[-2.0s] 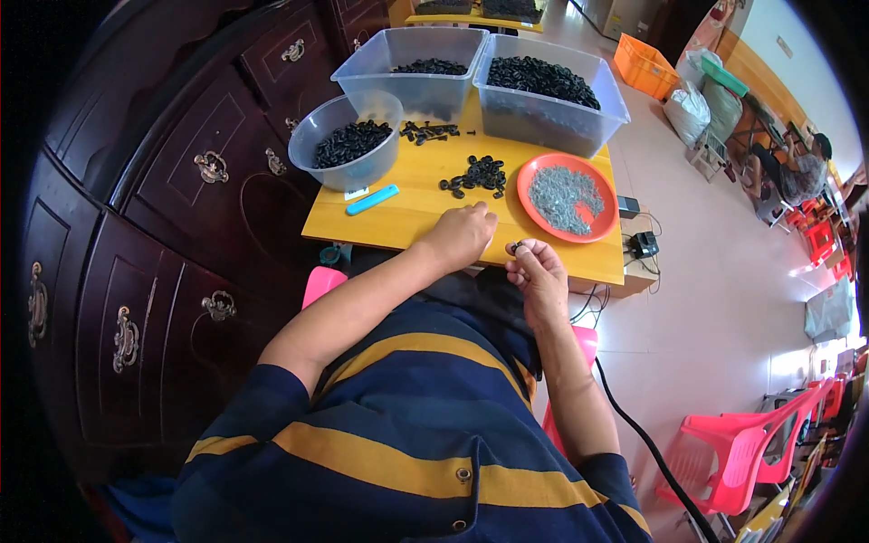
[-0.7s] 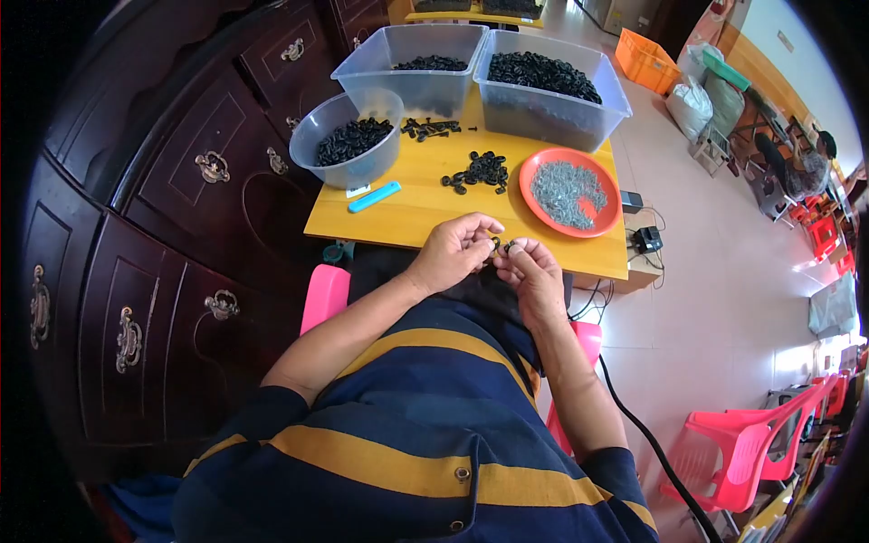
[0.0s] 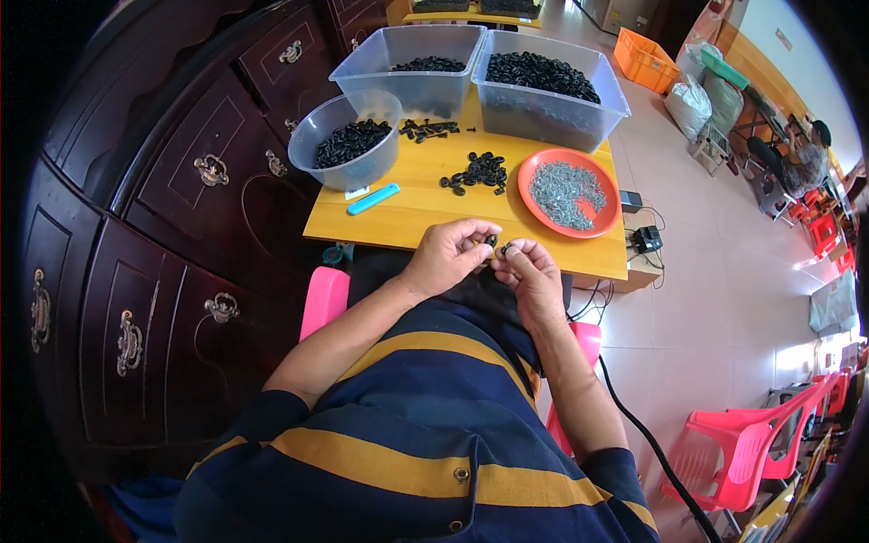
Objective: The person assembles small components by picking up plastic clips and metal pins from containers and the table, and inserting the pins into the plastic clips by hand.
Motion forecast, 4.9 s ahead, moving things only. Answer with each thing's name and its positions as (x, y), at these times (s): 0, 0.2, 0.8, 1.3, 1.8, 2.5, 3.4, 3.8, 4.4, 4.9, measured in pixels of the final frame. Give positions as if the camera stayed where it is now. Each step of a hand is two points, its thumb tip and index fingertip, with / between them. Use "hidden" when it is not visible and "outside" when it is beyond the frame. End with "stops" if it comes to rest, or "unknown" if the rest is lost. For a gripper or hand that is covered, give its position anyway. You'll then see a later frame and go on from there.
black plastic clip half with metal pin: (506, 250) (505, 250) (515, 246) (522, 242) (510, 247) (488, 258) (481, 267) (486, 257) stops
black plastic clip half: (490, 240) (488, 242) (489, 247) (479, 248) (470, 249) (475, 253) (476, 265) (484, 256) stops
left hand: (487, 251)/(496, 235) (485, 249)/(493, 232) (486, 250)/(493, 239) (520, 295)/(517, 289) (475, 257)/(480, 245) (478, 266)/(482, 244) (478, 280)/(487, 264) (485, 271)/(490, 240) (482, 268)/(486, 252) (481, 270)/(485, 252)
right hand: (513, 249)/(512, 246) (511, 250)/(510, 247) (522, 246)/(519, 244) (527, 245)/(524, 242) (516, 248)/(515, 246) (496, 260)/(495, 255) (486, 265)/(480, 269) (496, 257)/(487, 258) stops

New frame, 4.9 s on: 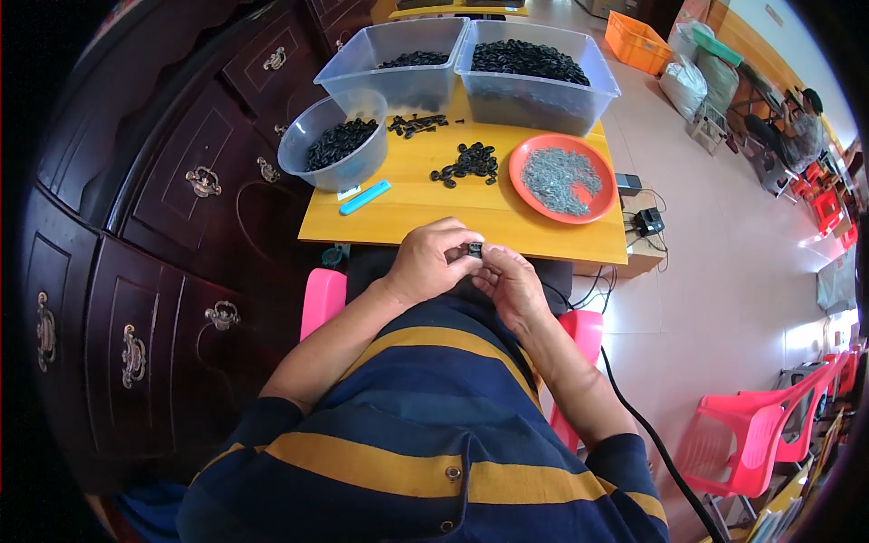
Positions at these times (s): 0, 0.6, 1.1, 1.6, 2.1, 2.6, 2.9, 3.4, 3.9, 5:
orange plate of metal pins: (562, 178) (562, 178) (562, 178) (562, 178) (562, 178) (562, 178) (562, 178) (562, 178) (564, 179) (546, 188)
black plastic clip half with metal pin: (477, 250) (472, 249) (472, 250) (472, 250) (474, 250) (470, 249) (461, 265) hidden hidden hidden
left hand: (475, 261)/(479, 243) (472, 260)/(476, 241) (473, 261)/(476, 242) (474, 260)/(477, 244) (478, 260)/(479, 244) (470, 260)/(473, 246) (454, 269)/(457, 262) (424, 95)/(420, 75) (534, 217)/(535, 203) (531, 237)/(530, 227)
right hand: (490, 248)/(483, 251) (486, 247)/(478, 251) (484, 248)/(478, 254) (483, 250)/(478, 256) (486, 248)/(480, 255) (482, 249)/(475, 257) (473, 260)/(467, 268) outside outside (457, 305)/(473, 311)

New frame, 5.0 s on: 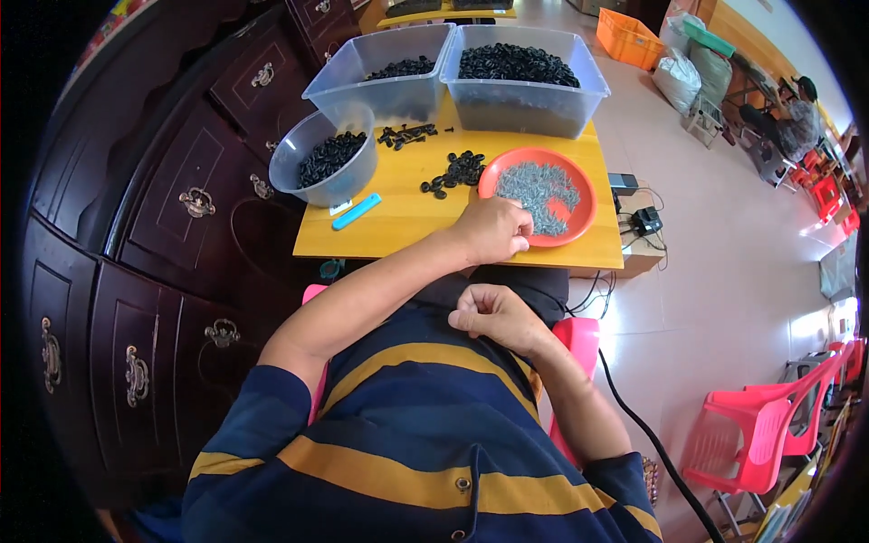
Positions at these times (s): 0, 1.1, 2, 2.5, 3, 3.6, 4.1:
orange plate of metal pins: (538, 195) (536, 194) (536, 194) (566, 192) (564, 185) stops
left hand: (523, 245)/(522, 236) (462, 206)/(467, 204) (465, 198)/(460, 190) (467, 193)/(466, 195) (452, 183)/(458, 183) (470, 192)/(466, 192) (459, 200)/(459, 199)
right hand: (450, 317)/(467, 322) (457, 317)/(471, 319) (504, 228)/(482, 234) (551, 208)/(519, 199) (503, 206)/(498, 200) (489, 196)/(489, 193) (490, 219)/(499, 216)

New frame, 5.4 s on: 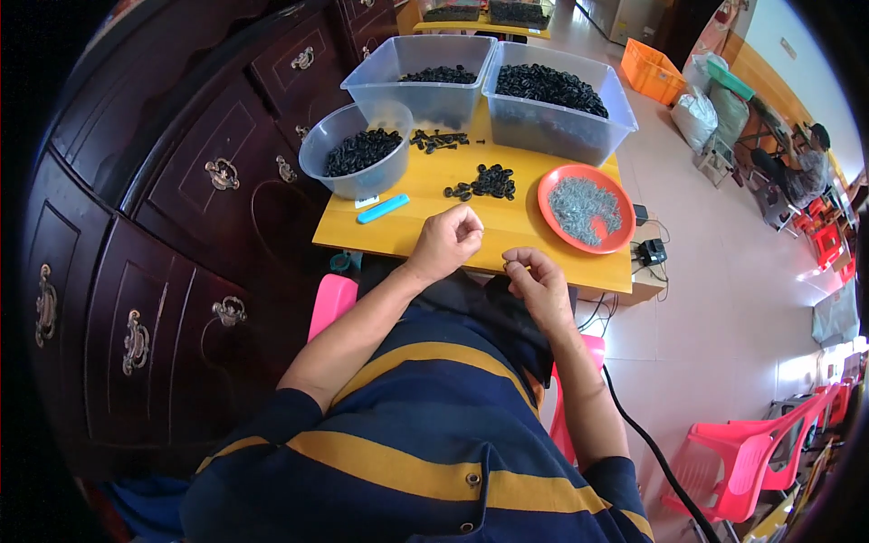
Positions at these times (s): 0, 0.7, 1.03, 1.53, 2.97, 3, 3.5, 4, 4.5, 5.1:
black plastic clip half with metal pin: (506, 265) (506, 265) (504, 266) (504, 266) (505, 267) (505, 267) (504, 268) (506, 261) (521, 253) (523, 253)
left hand: (479, 234)/(477, 233) (490, 258)/(497, 243) (492, 259)/(500, 245) (493, 262)/(499, 246) (495, 262)/(500, 247) (495, 262)/(500, 247) (495, 262)/(500, 247) (493, 258)/(501, 238) (467, 210)/(466, 192) (464, 214)/(459, 212)
right hand: (512, 266)/(508, 259) (510, 266)/(508, 260) (509, 267)/(509, 259) (508, 268)/(511, 261) (507, 270)/(513, 265) (507, 270)/(513, 265) (507, 271)/(513, 266) (510, 264)/(517, 261) (525, 255)/(531, 253) unknown

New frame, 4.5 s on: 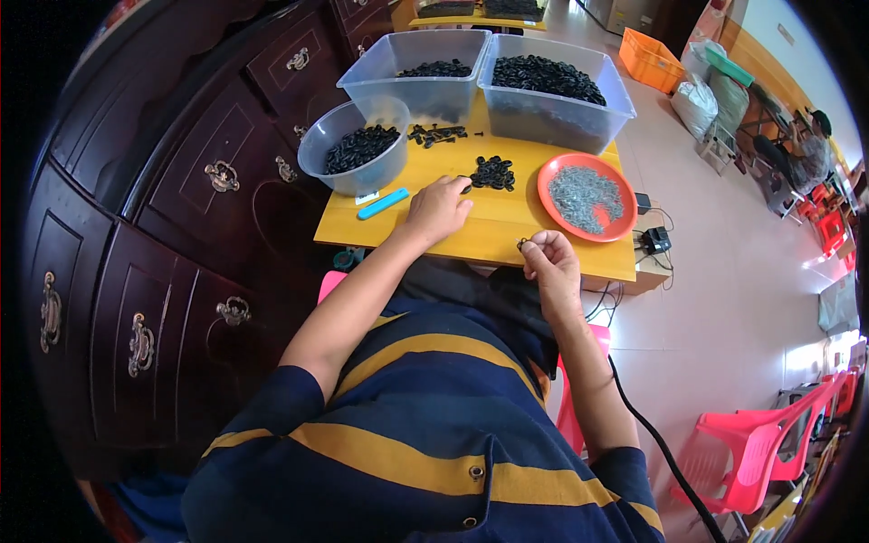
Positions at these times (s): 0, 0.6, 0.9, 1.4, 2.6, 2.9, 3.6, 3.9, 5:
black plastic clip half with metal pin: (523, 243) (524, 243) (525, 243) (528, 242) (515, 248) (512, 250) (510, 253) stops
black plastic clip half: hidden hidden (471, 215) (498, 234) (491, 238) (494, 244) (496, 248) (499, 252) (501, 254)
left hand: (467, 202)/(467, 184) (465, 207)/(460, 205) (469, 212)/(473, 210) (498, 237)/(504, 230) (493, 245)/(499, 237) (495, 255)/(500, 238) (496, 258)/(501, 241) (500, 262)/(506, 247) (507, 268)/(506, 240)

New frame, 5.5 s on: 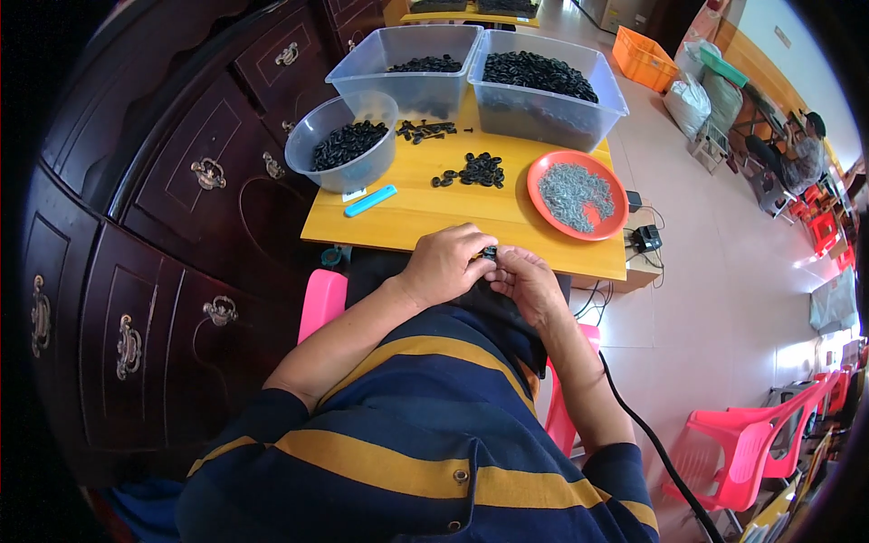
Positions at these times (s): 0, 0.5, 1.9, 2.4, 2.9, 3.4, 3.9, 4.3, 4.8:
left hand: (490, 263)/(492, 243) (488, 261)/(489, 245) (492, 256)/(494, 241) (488, 257)/(491, 244) (427, 225)/(438, 224) (450, 158)/(455, 153) (474, 243)/(476, 240) stops
right hand: (503, 251)/(495, 254) (499, 252)/(493, 255) (503, 244)/(495, 253) (501, 246)/(495, 253) (545, 221)/(551, 207) (541, 231)/(544, 225) (569, 220)/(571, 209) (568, 214)/(572, 212) (574, 209)/(576, 209)

